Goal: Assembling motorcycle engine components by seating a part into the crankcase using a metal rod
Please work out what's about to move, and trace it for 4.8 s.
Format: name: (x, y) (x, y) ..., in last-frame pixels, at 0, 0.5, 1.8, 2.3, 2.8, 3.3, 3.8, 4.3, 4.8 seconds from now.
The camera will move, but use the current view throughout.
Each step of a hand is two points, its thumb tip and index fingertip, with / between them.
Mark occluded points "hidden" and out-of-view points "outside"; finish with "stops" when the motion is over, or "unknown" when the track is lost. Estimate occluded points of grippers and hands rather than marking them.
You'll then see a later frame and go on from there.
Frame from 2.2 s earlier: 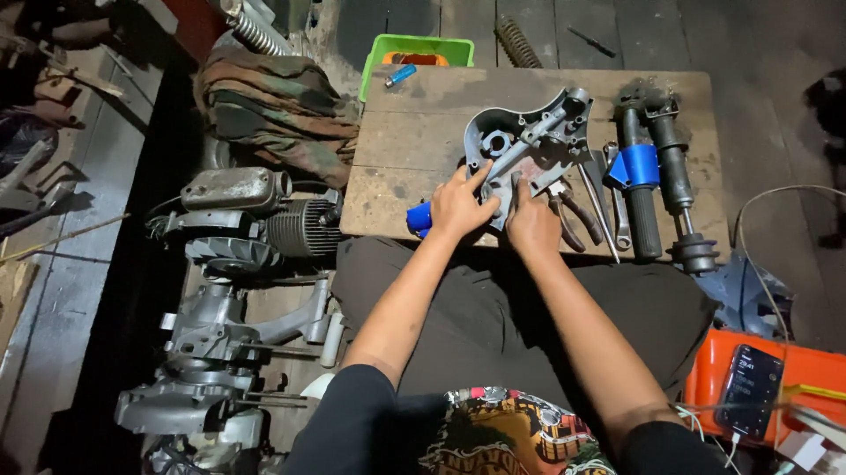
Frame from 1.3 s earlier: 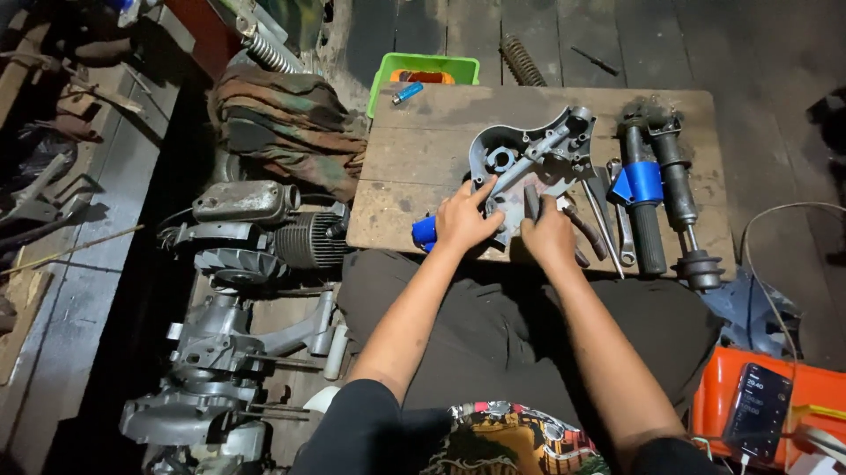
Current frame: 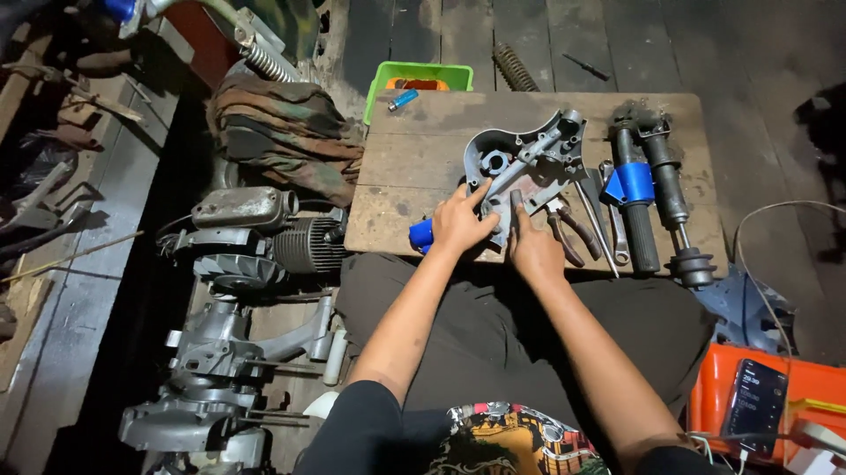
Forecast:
small dark gray rod-like piece: (516, 201) (535, 194) (526, 192) (526, 194) (528, 192) (541, 191) (534, 193) (520, 198) (514, 203)
left hand: (495, 218)/(490, 184) (496, 218)/(491, 182) (493, 218)/(490, 183) (493, 217)/(490, 182) (495, 216)/(491, 182) (494, 217)/(491, 182) (489, 222)/(482, 187) (495, 221)/(480, 191) (487, 247)/(481, 189)
right hand: (517, 232)/(521, 207) (530, 223)/(537, 203) (525, 223)/(532, 206) (525, 224)/(531, 208) (528, 224)/(534, 208) (535, 218)/(542, 202) (534, 220)/(538, 202) (522, 223)/(524, 206) (516, 221)/(520, 212)

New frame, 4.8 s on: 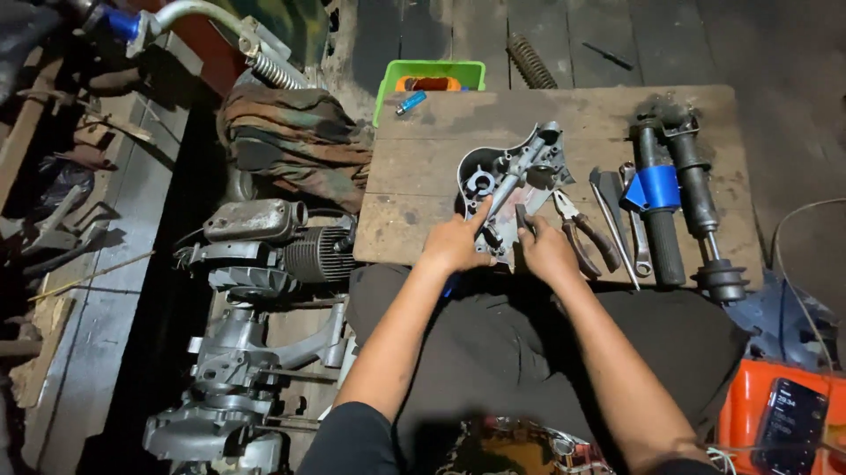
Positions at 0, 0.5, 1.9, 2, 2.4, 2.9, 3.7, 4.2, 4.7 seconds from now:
small dark gray rod-like piece: (521, 214) (522, 221) (515, 208) (512, 213) (505, 215) (514, 204) (510, 209) (515, 205) (516, 197)

